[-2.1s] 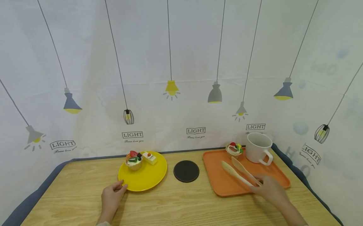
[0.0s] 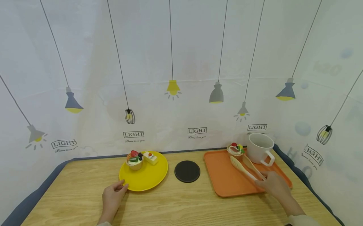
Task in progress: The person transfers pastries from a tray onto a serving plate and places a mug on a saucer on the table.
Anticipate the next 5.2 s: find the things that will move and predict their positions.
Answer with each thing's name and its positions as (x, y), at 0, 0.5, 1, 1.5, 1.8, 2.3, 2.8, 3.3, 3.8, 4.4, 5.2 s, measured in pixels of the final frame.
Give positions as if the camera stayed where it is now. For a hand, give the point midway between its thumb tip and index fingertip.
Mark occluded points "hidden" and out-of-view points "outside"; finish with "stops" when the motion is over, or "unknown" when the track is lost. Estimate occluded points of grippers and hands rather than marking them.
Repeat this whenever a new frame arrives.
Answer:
cream tart with fruit and pink topping: (235, 151) (235, 151) (235, 151) (235, 151) (235, 151) (235, 151) (235, 150) (235, 152) (233, 153) (232, 153) (228, 153)

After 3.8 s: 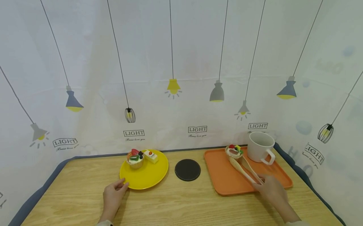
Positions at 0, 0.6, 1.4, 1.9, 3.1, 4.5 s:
wooden tongs: (248, 172) (247, 172) (244, 172) (241, 172) (232, 171) (218, 172)
cream tart with fruit and pink topping: (234, 152) (232, 152) (228, 151) (225, 151) (215, 151) (200, 152)
right hand: (252, 177) (250, 177) (249, 177) (246, 177) (238, 176) (224, 175)

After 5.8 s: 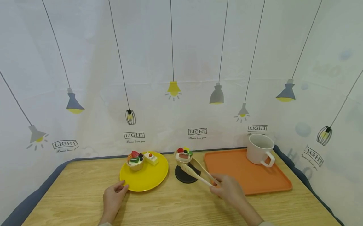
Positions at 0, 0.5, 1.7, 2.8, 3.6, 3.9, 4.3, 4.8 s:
wooden tongs: (201, 175) (195, 177) (181, 177) (170, 180) (164, 181) stops
cream tart with fruit and pink topping: (183, 156) (177, 158) (164, 161) (151, 166) (146, 168) stops
right hand: (209, 178) (204, 180) (193, 182) (180, 185) (176, 185) (176, 183) stops

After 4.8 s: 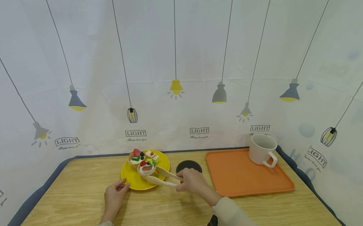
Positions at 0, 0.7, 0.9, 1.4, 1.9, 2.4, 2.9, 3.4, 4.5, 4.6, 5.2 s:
wooden tongs: (164, 178) (164, 176) (164, 176) (164, 176) (165, 175) (166, 176) (167, 176) (168, 176) (171, 177) stops
right hand: (177, 181) (178, 179) (179, 179) (179, 179) (179, 178) (179, 177) (179, 175) (179, 175) (182, 175) (183, 175) (185, 176)

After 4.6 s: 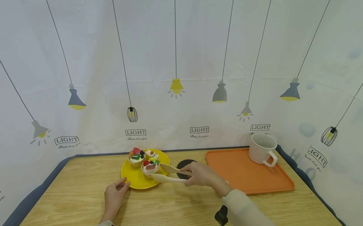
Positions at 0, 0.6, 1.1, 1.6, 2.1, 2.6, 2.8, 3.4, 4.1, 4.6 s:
wooden tongs: (171, 176) (173, 176) (176, 176) (182, 173) (192, 171) (203, 169) (209, 168) (220, 169) (236, 172) (244, 174)
right hand: (183, 175) (185, 175) (188, 175) (192, 174) (203, 171) (212, 170) (217, 171) (227, 171) (242, 176) (250, 178)

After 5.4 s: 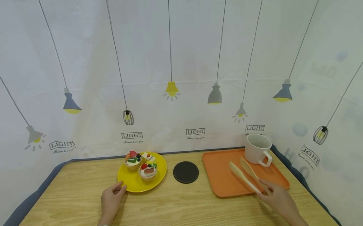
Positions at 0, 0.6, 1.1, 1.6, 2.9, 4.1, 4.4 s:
wooden tongs: (249, 179) (250, 181) (250, 183) (251, 184) (251, 185) (254, 188) (254, 188)
right hand: (253, 183) (253, 185) (253, 188) (252, 189) (254, 190) (263, 184) (266, 181)

